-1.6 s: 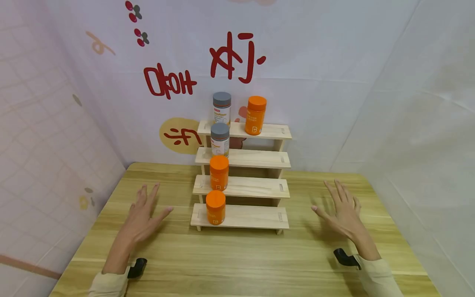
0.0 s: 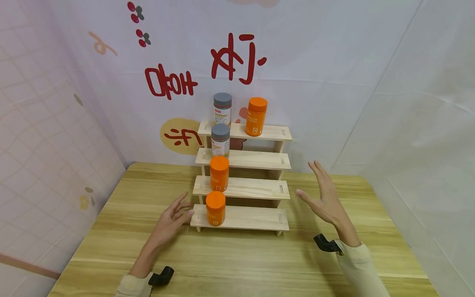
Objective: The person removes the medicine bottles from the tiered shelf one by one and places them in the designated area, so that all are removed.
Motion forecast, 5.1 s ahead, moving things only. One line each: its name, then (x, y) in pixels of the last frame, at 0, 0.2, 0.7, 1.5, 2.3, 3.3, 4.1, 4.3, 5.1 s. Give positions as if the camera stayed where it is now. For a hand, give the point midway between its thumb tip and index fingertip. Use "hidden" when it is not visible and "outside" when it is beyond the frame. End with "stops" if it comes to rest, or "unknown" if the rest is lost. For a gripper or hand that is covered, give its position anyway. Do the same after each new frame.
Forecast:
orange medicine bottle: (256, 117) (256, 117) (256, 117) (256, 117) (256, 117) (256, 117) (256, 117) (255, 117) (267, 123)
left hand: (188, 203) (190, 205) (193, 211) stops
right hand: (305, 178) (303, 173) (299, 165) (292, 150) (281, 131) (263, 113) (254, 112) (253, 112) (266, 120)

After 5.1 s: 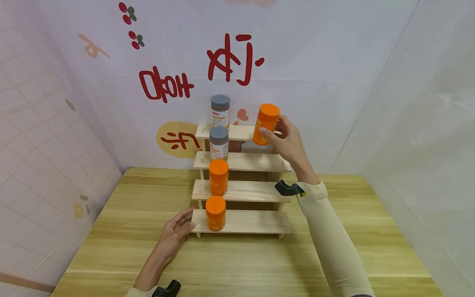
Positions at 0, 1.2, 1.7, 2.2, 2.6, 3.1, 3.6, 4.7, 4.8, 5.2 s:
orange medicine bottle: (266, 125) (299, 142) (307, 153) (309, 166) (311, 173) (311, 181) stops
right hand: (265, 121) (300, 139) (308, 149) (310, 162) (311, 170) (312, 179) (313, 181) (319, 164) (318, 162) (314, 157)

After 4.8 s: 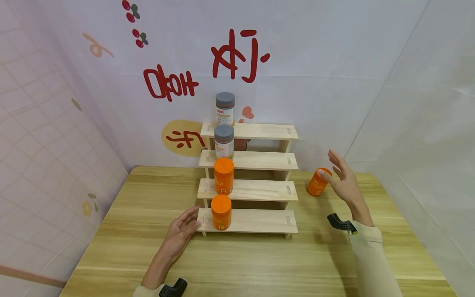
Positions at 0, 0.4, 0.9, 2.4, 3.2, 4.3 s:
right hand: (326, 161) (322, 155) (308, 146) (268, 123) (248, 114) (221, 110)

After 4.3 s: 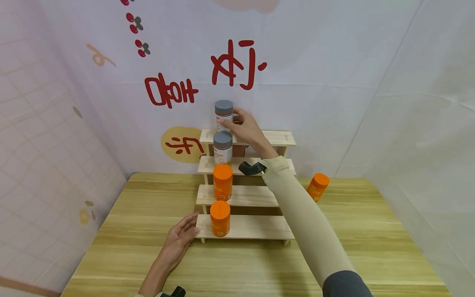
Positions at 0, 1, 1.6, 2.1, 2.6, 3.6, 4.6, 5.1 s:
white-labelled bottle with grey cap: (224, 118) (234, 119) (246, 122) (254, 126) (265, 131) (295, 140) (328, 152) (341, 158)
right hand: (221, 115) (231, 114) (244, 118) (253, 122) (264, 128) (297, 135) (331, 148) (344, 155)

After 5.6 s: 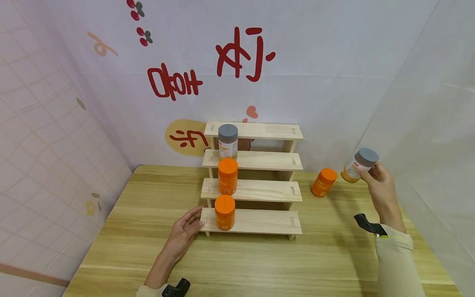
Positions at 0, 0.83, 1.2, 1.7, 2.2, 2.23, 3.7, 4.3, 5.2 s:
white-labelled bottle with grey cap: (359, 166) (352, 180) (347, 184) stops
right hand: (366, 162) (357, 178) (352, 183) (351, 183) (353, 180) (354, 179) (344, 161) (322, 158) (293, 154)

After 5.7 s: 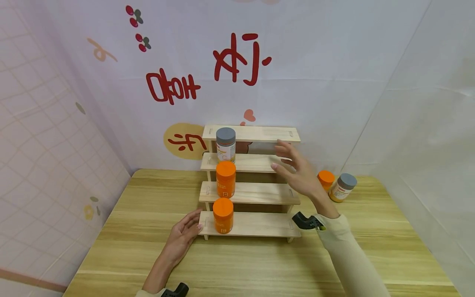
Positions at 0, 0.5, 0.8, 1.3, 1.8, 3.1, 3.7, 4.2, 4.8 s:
white-labelled bottle with grey cap: (226, 146) (226, 146) (226, 146) (226, 146) (226, 146) (235, 147) (247, 151) (257, 155) (274, 161)
right hand: (275, 153) (262, 151) (253, 149) (240, 147) (227, 143) (234, 143) (246, 147) (257, 152) (274, 158)

